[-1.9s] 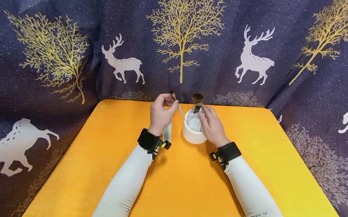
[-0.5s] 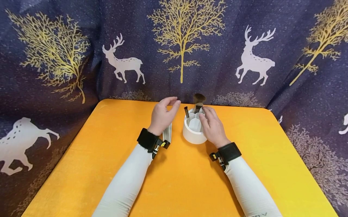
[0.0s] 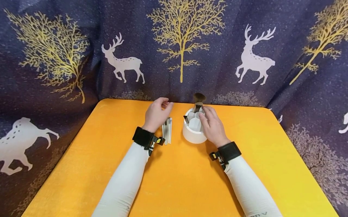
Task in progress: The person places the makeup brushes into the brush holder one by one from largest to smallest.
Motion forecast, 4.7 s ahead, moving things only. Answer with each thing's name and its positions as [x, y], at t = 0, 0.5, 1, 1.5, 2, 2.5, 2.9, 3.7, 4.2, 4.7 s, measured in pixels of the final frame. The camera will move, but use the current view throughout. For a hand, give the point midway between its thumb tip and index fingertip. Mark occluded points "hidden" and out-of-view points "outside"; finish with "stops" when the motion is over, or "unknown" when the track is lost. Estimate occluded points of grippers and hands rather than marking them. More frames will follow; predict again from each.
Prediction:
slim makeup brush with small dark tip: [164, 131] [164, 131] [164, 131] [164, 131] [163, 132] [163, 131] [162, 130] [162, 125] [164, 121] [166, 116]
left hand: [170, 101] [164, 110] [162, 122] [161, 124] [160, 124] [161, 124] [161, 124] [161, 120] [164, 116] [166, 108]

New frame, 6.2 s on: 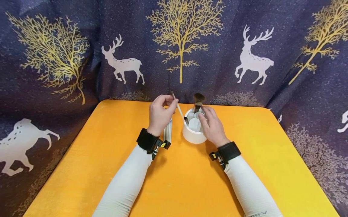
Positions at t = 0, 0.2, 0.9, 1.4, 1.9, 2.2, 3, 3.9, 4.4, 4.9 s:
slim makeup brush with small dark tip: [179, 107] [180, 107] [182, 108] [188, 116] stops
left hand: [175, 100] [176, 100] [180, 102] [177, 97] [169, 100] [166, 103] [164, 121] [162, 125] stops

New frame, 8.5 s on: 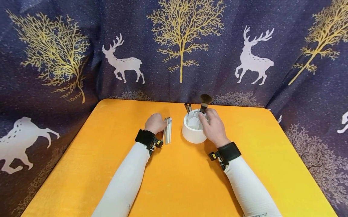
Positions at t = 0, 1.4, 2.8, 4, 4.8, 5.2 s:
slim makeup brush with pale handle: [164, 131] [165, 125] [172, 110] [181, 107] [186, 114] [187, 116]
left hand: [163, 125] [165, 119] [170, 102] [176, 100] [184, 105] [178, 100]

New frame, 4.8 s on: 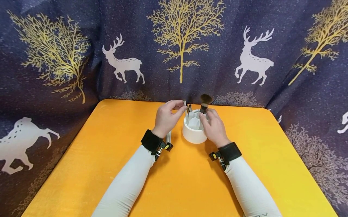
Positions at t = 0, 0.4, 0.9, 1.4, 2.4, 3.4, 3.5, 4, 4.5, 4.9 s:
thin fine-tipped makeup brush: [167, 132] [167, 132] [167, 132] [167, 132] [167, 132] [167, 132] [167, 132] [167, 132] [167, 131] [167, 125]
left hand: [184, 105] [178, 100] [168, 105] [165, 119] [166, 125] [166, 125] [166, 125] [166, 125] [167, 125] [166, 120]

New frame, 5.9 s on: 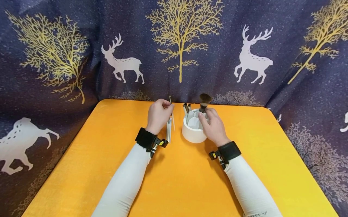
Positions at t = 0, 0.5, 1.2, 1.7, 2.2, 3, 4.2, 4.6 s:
thin fine-tipped makeup brush: [172, 112] [175, 111] [179, 108] [182, 109] [185, 111] [186, 115] stops
left hand: [171, 105] [173, 102] [176, 101] [179, 102] [183, 106] [172, 106] [168, 127] [168, 127]

